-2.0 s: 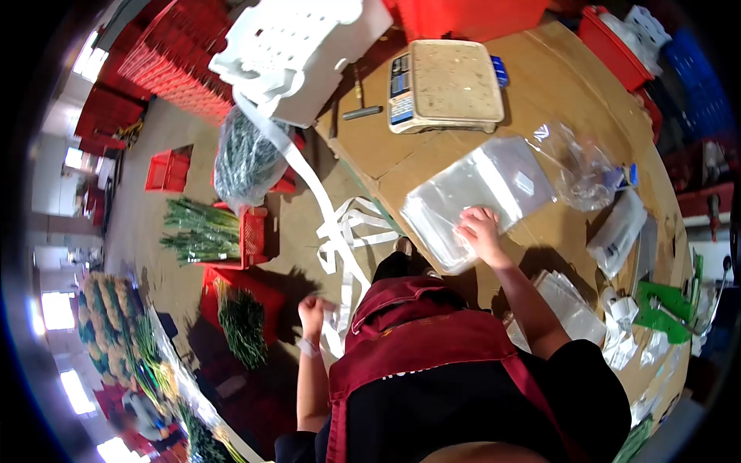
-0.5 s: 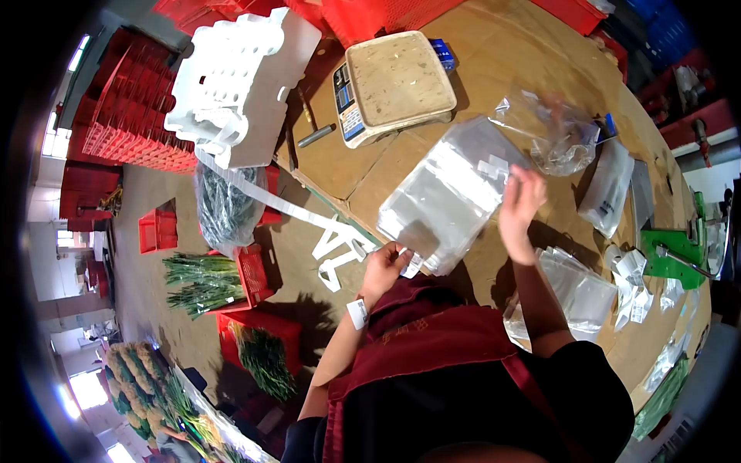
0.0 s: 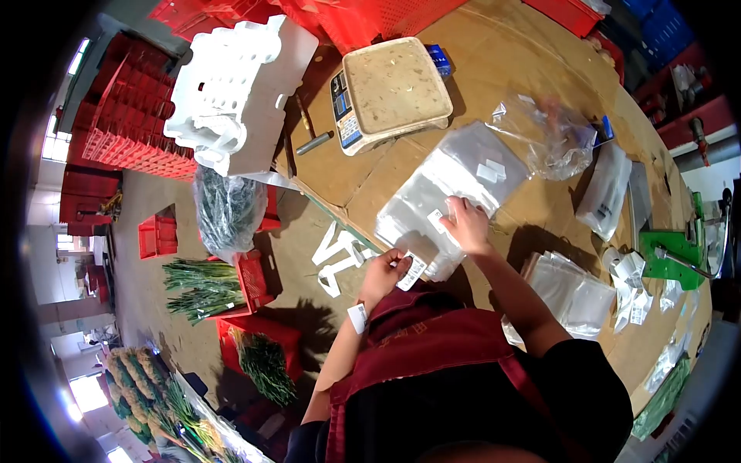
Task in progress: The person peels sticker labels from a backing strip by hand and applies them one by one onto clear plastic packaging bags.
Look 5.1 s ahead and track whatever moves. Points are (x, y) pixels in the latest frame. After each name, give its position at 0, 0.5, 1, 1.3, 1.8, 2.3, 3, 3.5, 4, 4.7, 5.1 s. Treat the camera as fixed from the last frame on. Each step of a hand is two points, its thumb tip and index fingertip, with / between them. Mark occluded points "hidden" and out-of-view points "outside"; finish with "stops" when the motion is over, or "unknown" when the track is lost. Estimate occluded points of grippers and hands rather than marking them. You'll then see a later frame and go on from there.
clear plastic bag: (428, 218) (469, 180) (483, 161) hidden hidden hidden hidden hidden hidden hidden hidden
clear plastic bag: hidden hidden (428, 216) (428, 216) (481, 159) hidden hidden hidden hidden hidden hidden
clear plastic bag: hidden hidden hidden hidden (425, 216) (425, 216) (456, 194) (490, 158) (482, 160) hidden hidden
clear plastic bag: hidden hidden hidden hidden hidden hidden hidden hidden (425, 216) (446, 199) (481, 160)
small white sticker label: (437, 220) (497, 171) (489, 168) hidden hidden hidden hidden hidden hidden hidden hidden
small white sticker label: hidden hidden (436, 215) (437, 215) (486, 168) hidden hidden hidden hidden hidden hidden
left hand: (408, 262)/(407, 261) (407, 256)/(405, 259) (398, 260)/(395, 261) (397, 260)/(396, 265) (409, 264)/(408, 259) (401, 263)/(398, 266) (409, 265)/(404, 267) (409, 266)/(406, 267) (420, 269)/(415, 264) (417, 261)/(414, 261) (395, 259)/(391, 264)
right hand: (441, 220)/(448, 213) (493, 191)/(494, 182) (433, 220)/(442, 211) (440, 231)/(438, 228) (417, 259)/(421, 251) (445, 216)/(455, 200) (506, 193)/(506, 186) (517, 182)/(527, 185) (433, 249)/(438, 247) (471, 183)/(476, 181) (442, 227)/(449, 216)

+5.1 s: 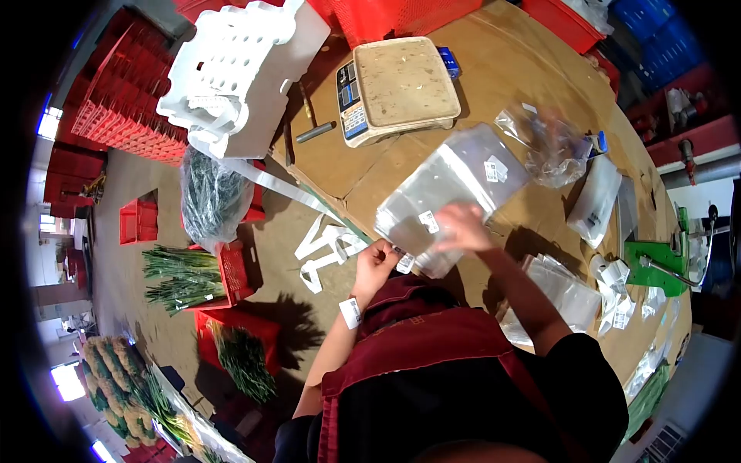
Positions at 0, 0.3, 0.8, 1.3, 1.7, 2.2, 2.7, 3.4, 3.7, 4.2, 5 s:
clear plastic bag: (426, 214) (427, 216) (462, 189) (487, 161) hidden hidden hidden hidden hidden hidden hidden
clear plastic bag: hidden hidden hidden (429, 210) (429, 210) (479, 171) (487, 160) hidden hidden hidden hidden
clear plastic bag: hidden hidden hidden hidden hidden hidden (427, 213) (427, 213) (428, 214) (488, 164) (486, 160)
small white sticker label: (428, 221) (426, 219) (496, 170) (493, 164) hidden hidden hidden hidden hidden hidden hidden
small white sticker label: hidden hidden hidden hidden hidden hidden (436, 213) (437, 217) (433, 217) (455, 198) (493, 163)
left hand: (396, 254)/(391, 259) (404, 251)/(398, 258) (396, 249)/(396, 252) (405, 250)/(405, 245) (402, 251)/(400, 251) (407, 254)/(404, 247) (406, 252)/(400, 257) (406, 258)/(402, 262) (408, 256)/(403, 259) (406, 247)/(403, 246) (412, 248)/(407, 243)
right hand: (443, 224)/(451, 214) (439, 241)/(443, 235) (492, 203)/(490, 200) (420, 245)/(423, 243) (436, 230)/(441, 213) (485, 200)/(482, 192) (436, 224)/(444, 216) (449, 222)/(454, 223) (440, 237)/(444, 233) (528, 184)/(531, 182) (419, 245)/(422, 242)

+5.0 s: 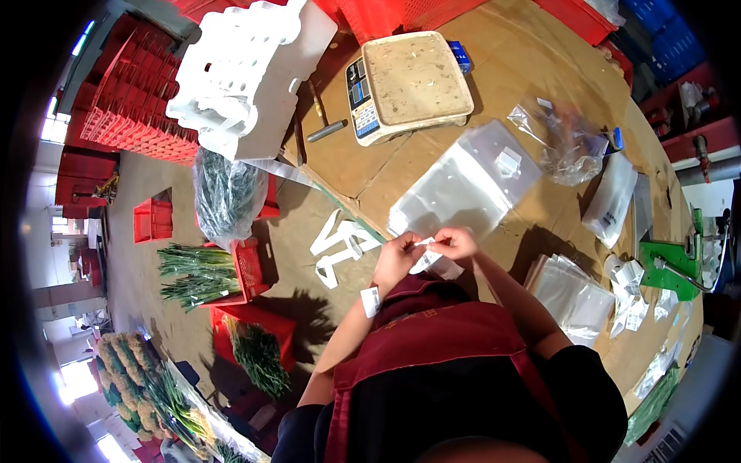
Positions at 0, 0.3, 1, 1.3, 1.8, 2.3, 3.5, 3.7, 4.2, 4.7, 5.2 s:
long white label backing strip: (345, 231) (346, 224) (348, 230) (349, 228) (341, 224) (341, 224) (324, 232) (320, 239) (321, 260) (324, 261) (344, 233)
clear plastic bag: (440, 208) (440, 208) (441, 215) (491, 172) (500, 158) hidden hidden hidden hidden hidden hidden
clear plastic bag: hidden hidden hidden hidden (441, 209) (473, 185) (497, 167) hidden hidden hidden hidden
small white sticker label: (426, 242) (458, 206) (457, 206) (506, 167) (507, 163) hidden hidden hidden hidden hidden hidden
small white sticker label: hidden hidden hidden hidden (451, 208) (489, 191) hidden hidden hidden hidden hidden
left hand: (425, 249)/(420, 243) (423, 250)/(418, 251) (419, 251)/(414, 253) (428, 249)/(425, 247) (417, 251)/(412, 251) (410, 254)/(406, 259) (418, 253)/(414, 252) (415, 260)/(405, 264) (419, 264)/(410, 264) (423, 270)/(414, 269) (429, 270)/(424, 269)
right hand: (432, 245)/(435, 242) (459, 220)/(469, 206) (465, 220)/(465, 219) (523, 187)/(526, 190) (450, 220)/(458, 209) (492, 196)/(490, 195) (457, 216)/(467, 198) (450, 239)/(453, 224) (452, 246)/(456, 238) (453, 242)/(456, 240) (465, 226)/(466, 225)

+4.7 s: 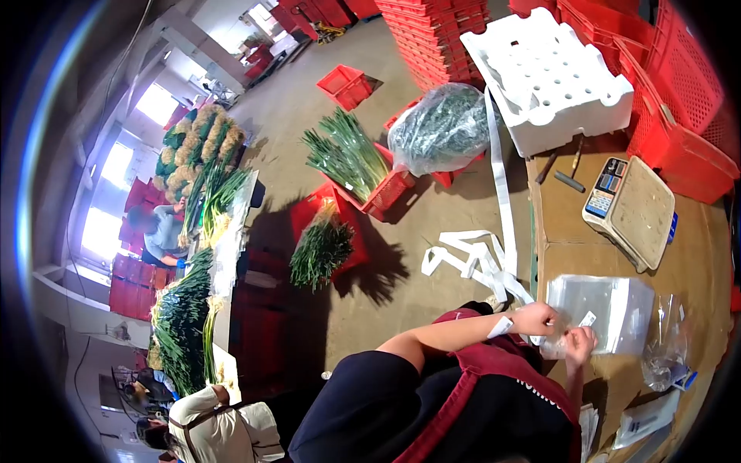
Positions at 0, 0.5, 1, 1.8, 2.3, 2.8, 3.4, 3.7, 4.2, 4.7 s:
long white label backing strip: (500, 255) (533, 255) (542, 260) (539, 252) stops
clear plastic bag: (579, 310) (576, 312) (647, 325) (641, 317) hidden hidden hidden hidden hidden hidden
clear plastic bag: hidden hidden hidden (583, 308) (581, 312) (644, 318) (642, 316) hidden hidden hidden
clear plastic bag: hidden hidden hidden hidden hidden hidden (589, 308) (589, 308) (582, 309) (642, 317)
small white sticker label: (587, 319) (590, 318) (638, 331) (642, 322) hidden hidden hidden hidden hidden hidden
small white sticker label: hidden hidden hidden (586, 317) (586, 317) (642, 327) (640, 320) hidden hidden hidden
small white sticker label: hidden hidden hidden hidden hidden hidden (554, 322) (567, 317) (583, 314) (640, 321)
left hand: (548, 330)/(544, 323) (548, 334)/(545, 331) (555, 334)/(551, 331) (558, 322)/(553, 321) (555, 324)/(549, 324) (557, 324)/(554, 322) (553, 326)/(555, 322) (557, 321)/(555, 315) (554, 324)/(549, 321) (559, 334)/(562, 327)
right hand: (569, 335)/(572, 335) (588, 332)/(588, 332) (646, 363)/(647, 363) (583, 321)/(593, 322) (575, 330)/(579, 330) (643, 350)/(643, 349) (557, 327)/(559, 327) (572, 320)/(575, 323) (574, 327)/(578, 325) (562, 332)/(564, 332)

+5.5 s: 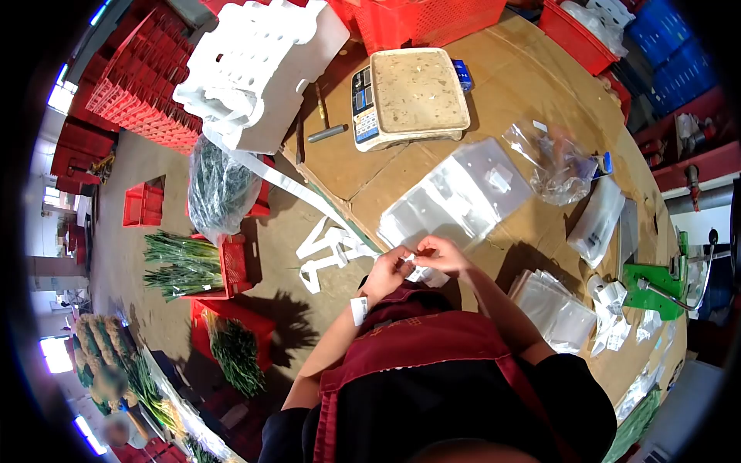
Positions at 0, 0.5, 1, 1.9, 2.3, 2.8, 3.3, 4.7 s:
long white label backing strip: (338, 227) (335, 231) (327, 225) (307, 255) (318, 242) (338, 233) (334, 220) (335, 221)
clear plastic bag: (431, 220) (431, 220) (431, 220) (428, 233) (483, 190) (499, 177) hidden hidden
small white sticker label: (409, 257) (413, 249) (437, 226) (437, 227) hidden hidden hidden hidden
small white sticker label: hidden hidden hidden hidden hidden (427, 229) (440, 221) (500, 177)
left hand: (411, 267)/(413, 260) (414, 256)/(410, 250) (386, 263)/(382, 263) (335, 360)/(333, 360) (372, 265)/(371, 268) (409, 250)/(405, 251) (404, 249)/(398, 255) (409, 246)/(404, 247)
right hand: (416, 260)/(420, 256) (416, 252)/(422, 252) (434, 250)/(438, 242) (438, 251)/(441, 249) (516, 208)/(517, 204) (431, 238)/(436, 237) (440, 243)/(445, 241) (442, 238)/(451, 228)

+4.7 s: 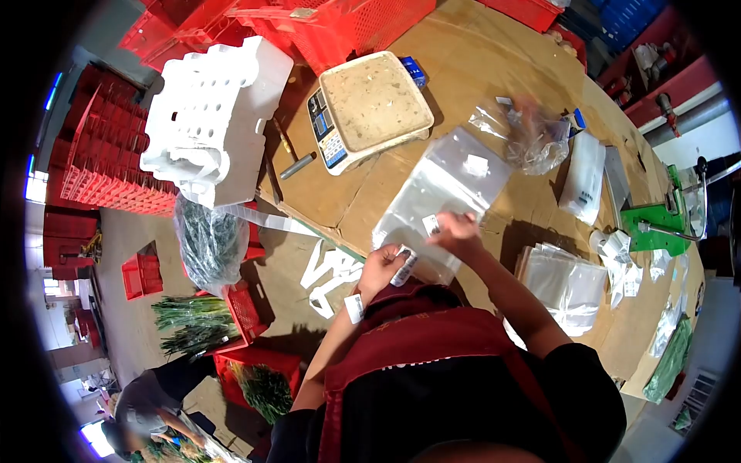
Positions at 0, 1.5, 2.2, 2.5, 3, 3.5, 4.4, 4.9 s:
clear plastic bag: hidden hidden hidden hidden hidden (423, 217) (442, 204) (470, 163)
small white sticker label: hidden hidden (414, 255) (426, 232) (433, 225) (473, 168) hidden hidden
left hand: (405, 257)/(400, 259) (404, 260)/(398, 262) (417, 264)/(418, 257) (404, 258)/(400, 258) (403, 258)/(397, 260) (415, 259)/(414, 253) (405, 258)/(398, 263) (415, 263)/(415, 259)
right hand: (435, 240)/(441, 227) (438, 251)/(441, 244) (437, 248)/(442, 240) (430, 239)/(435, 237) (435, 244)/(439, 239) (438, 245)/(442, 239) (475, 208)/(476, 210) (421, 254)/(426, 253)

